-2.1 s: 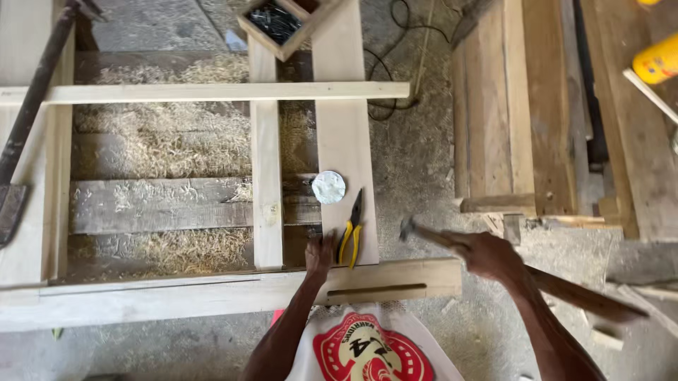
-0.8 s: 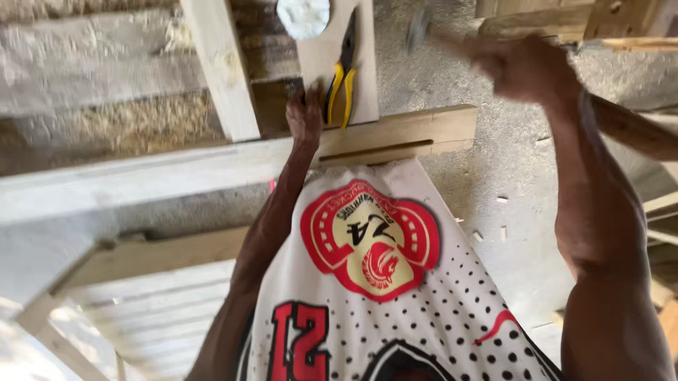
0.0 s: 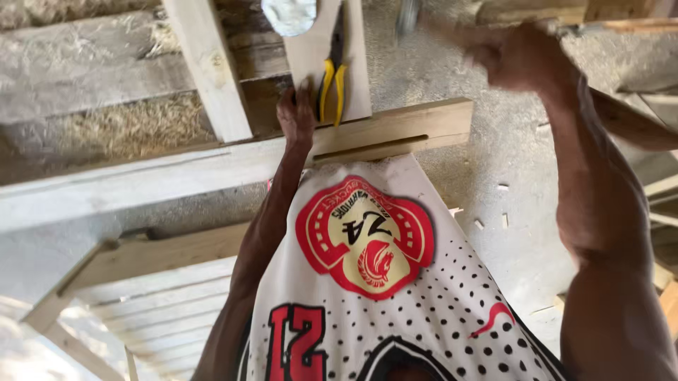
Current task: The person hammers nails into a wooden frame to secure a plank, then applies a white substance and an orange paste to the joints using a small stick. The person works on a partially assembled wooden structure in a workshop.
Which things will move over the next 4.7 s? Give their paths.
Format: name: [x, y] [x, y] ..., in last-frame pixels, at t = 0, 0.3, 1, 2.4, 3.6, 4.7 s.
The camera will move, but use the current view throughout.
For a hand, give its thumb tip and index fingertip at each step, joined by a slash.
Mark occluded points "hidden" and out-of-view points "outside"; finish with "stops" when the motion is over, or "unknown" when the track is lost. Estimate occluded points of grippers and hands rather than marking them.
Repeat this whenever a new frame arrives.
claw hammer with long wooden handle: [540, 76] [523, 107] [504, 135] [523, 85] [506, 73] [292, 94]
long pale plank with mortise slots: [222, 169] [222, 169] [222, 169] [222, 169] [222, 169] [136, 170]
left hand: [305, 79]/[307, 93] [300, 77]/[303, 93] [302, 75]/[302, 83] [302, 71]/[306, 86] [308, 65]/[306, 70] [127, 155]/[141, 148]
right hand: [479, 69]/[453, 29] [434, 108]/[417, 87] [446, 124]/[437, 96] [483, 78]/[459, 41] [480, 70]/[478, 25] [278, 100]/[250, 68]

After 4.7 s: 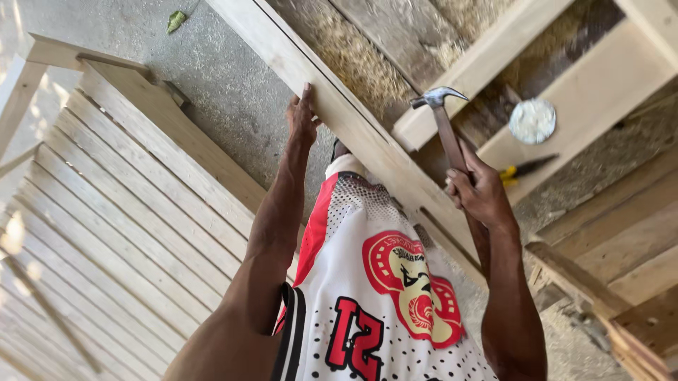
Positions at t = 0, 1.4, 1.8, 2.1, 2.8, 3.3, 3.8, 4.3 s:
claw hammer with long wooden handle: [462, 180] [385, 132] [496, 272] [482, 288] [401, 230] [392, 233] [430, 199] [449, 174]
long pale plank with mortise slots: [318, 95] [264, 76] [287, 110] [285, 116] [273, 105] [288, 107] [343, 82] [390, 86]
left hand: [307, 77]/[307, 82] [284, 101]/[296, 106] [263, 92]/[276, 89] [254, 89]/[271, 87] [260, 100]/[271, 96] [241, 70]/[270, 67] [282, 27]/[302, 35] [307, 11]/[296, 7]
right hand: [451, 173]/[457, 138] [362, 115]/[374, 80] [469, 240]/[493, 214] [448, 250]/[462, 223] [380, 226]/[391, 206] [383, 222]/[388, 215] [430, 197]/[437, 170] [453, 172]/[463, 140]

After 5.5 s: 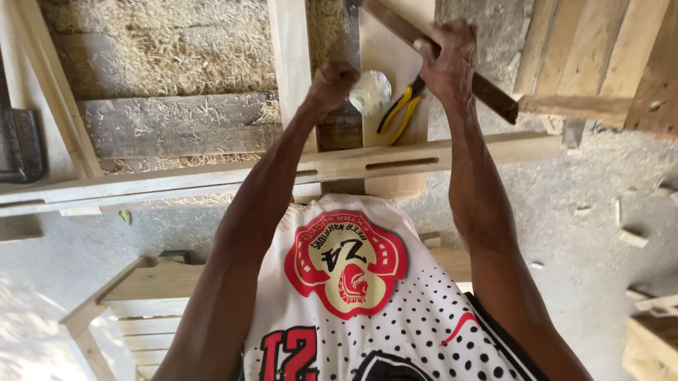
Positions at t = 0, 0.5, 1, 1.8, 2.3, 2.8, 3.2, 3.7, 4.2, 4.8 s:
claw hammer with long wooden handle: [434, 55] hidden hidden [463, 68] stops
small round cup of white paste: [370, 92] [378, 157] [319, 251] [393, 223] [522, 148] [648, 50] outside [581, 120] [552, 186] outside
left hand: [363, 66]/[366, 77] [359, 130]/[363, 127] [300, 236]/[310, 232] [363, 215]/[368, 207] [481, 141]/[483, 135] [593, 61]/[585, 61] [643, 45]/[623, 36] [543, 141]/[536, 134] [519, 196]/[520, 196] outside
right hand: [406, 35]/[418, 13] [410, 151]/[398, 160] [348, 233]/[342, 233] [471, 253]/[461, 247] outside outside outside outside outside outside

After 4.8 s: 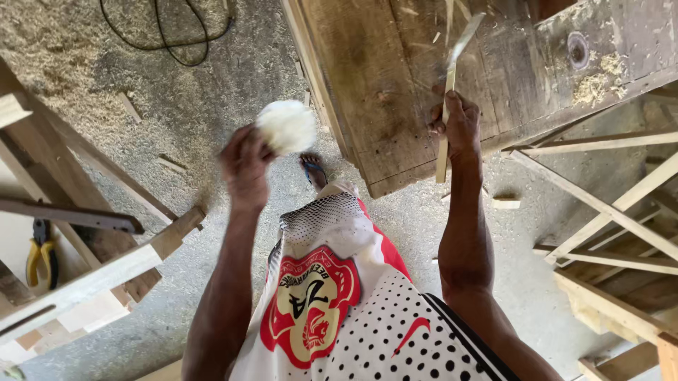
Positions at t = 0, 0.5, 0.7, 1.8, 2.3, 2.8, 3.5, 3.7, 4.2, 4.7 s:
small round cup of white paste: [286, 127] [419, 65] [423, 66] [395, 65] [248, 164] [146, 287] [74, 345] [70, 350] [76, 358] [67, 379]
small flat wooden stick: [449, 101] [439, 128] [449, 126] [445, 111] [316, 178] [191, 272] [120, 315] [98, 334] [91, 365] [107, 371]
small round metal tin: [415, 49] [431, 50] [431, 50] [431, 50] [431, 50] [431, 50] hidden hidden hidden hidden
left hand: [258, 134]/[263, 128] [406, 48]/[402, 55] [409, 52]/[406, 56] [375, 63]/[384, 70] [231, 177]/[245, 165] [134, 302]/[143, 290] [62, 360]/[71, 348] [57, 363]/[66, 354] [55, 368]/[64, 360] outside
right hand: [449, 89]/[433, 87] [441, 103]/[427, 112] [455, 101]/[437, 100] [437, 102]/[439, 84] [307, 179]/[294, 171] [196, 275]/[172, 284] [100, 330]/[74, 338] [82, 348]/[51, 363] [82, 376]/outside [93, 374]/outside

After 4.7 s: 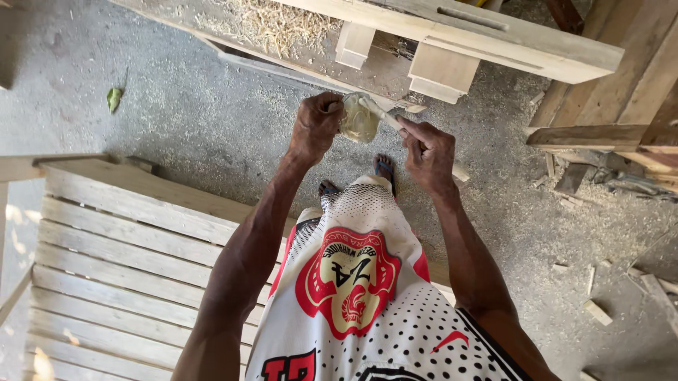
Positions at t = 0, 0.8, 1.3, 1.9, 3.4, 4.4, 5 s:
small round cup of white paste: [358, 117] [319, 54] [311, 88] [301, 100] [312, 82] outside outside
small flat wooden stick: [415, 138] [411, 139] [476, 125] [408, 142] [355, 105] [356, 122] [350, 119]
left hand: [342, 104]/[346, 117] [296, 62]/[300, 64] [288, 83]/[297, 81] [281, 92]/[289, 91] [298, 60]/[311, 68] outside outside
right hand: [406, 129]/[399, 116] [406, 134]/[398, 120] [463, 108]/[455, 101] [416, 122]/[421, 103] [344, 93]/[330, 78] [355, 102]/[354, 87] [349, 102]/[355, 88]

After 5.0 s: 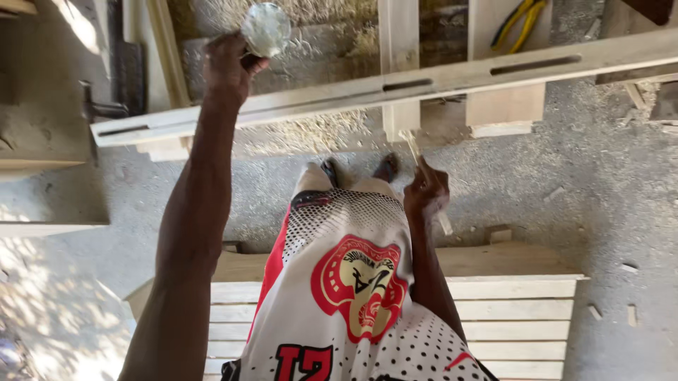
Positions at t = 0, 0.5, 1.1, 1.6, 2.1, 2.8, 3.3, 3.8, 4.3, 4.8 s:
small flat wooden stick: [427, 182] [393, 186] [373, 193] [378, 194] [284, 189] [223, 183] [237, 171] [260, 162] [258, 164] [224, 160]
right hand: [419, 164]/[422, 151] [393, 167]/[404, 160] [378, 183]/[386, 176] [383, 176]/[389, 167] [285, 189]/[284, 185] [207, 172]/[203, 167] [225, 159]/[220, 158] [242, 154]/[244, 154] [240, 154]/[244, 159] [227, 162]/[228, 156]

